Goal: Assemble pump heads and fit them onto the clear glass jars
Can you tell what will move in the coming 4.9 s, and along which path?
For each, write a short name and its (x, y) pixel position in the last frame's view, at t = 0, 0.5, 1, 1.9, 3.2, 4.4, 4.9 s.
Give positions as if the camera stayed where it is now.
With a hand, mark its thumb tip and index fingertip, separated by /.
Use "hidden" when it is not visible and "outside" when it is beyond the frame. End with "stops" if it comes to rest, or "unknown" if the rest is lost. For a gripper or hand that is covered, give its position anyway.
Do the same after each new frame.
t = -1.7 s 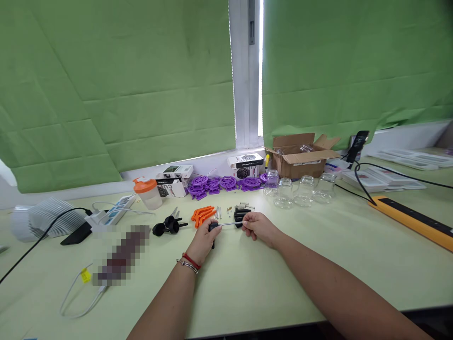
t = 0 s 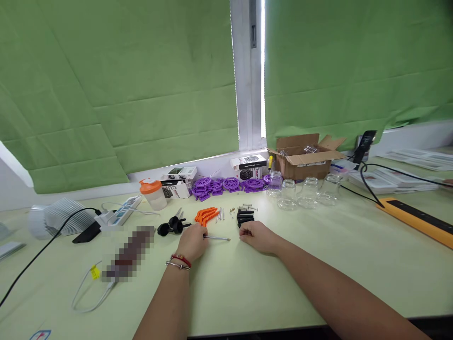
black pump head with thin stem: (210, 237) (177, 249) (167, 244) (157, 256) stops
black pump head with thin stem: (180, 228) (180, 228) (180, 228) (184, 223) (204, 215) (221, 221) (222, 225)
left hand: (204, 239)/(206, 241) (172, 254)/(170, 259) (163, 250)/(161, 251) (183, 227)/(179, 224) (201, 219)/(202, 212) (219, 217)/(222, 220) (221, 228)/(222, 220)
right hand: (243, 237)/(243, 239) (243, 238)/(243, 240) (243, 238)/(243, 240) (243, 239)/(242, 240) (237, 208)/(233, 209) (246, 211)/(248, 213) (247, 223)/(249, 222)

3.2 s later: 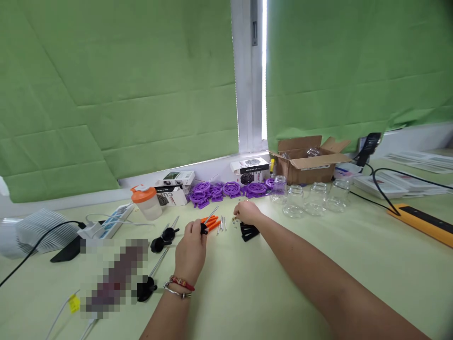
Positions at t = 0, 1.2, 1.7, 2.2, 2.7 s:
black pump head with thin stem: (205, 228) (225, 235) (225, 239) stops
left hand: (202, 231)/(202, 224) (222, 231)/(226, 233) (225, 243)/(225, 232) (229, 245)/(227, 237) (228, 244)/(227, 237)
right hand: (239, 216)/(235, 218) (251, 222)/(254, 225) (254, 236)/(255, 234) stops

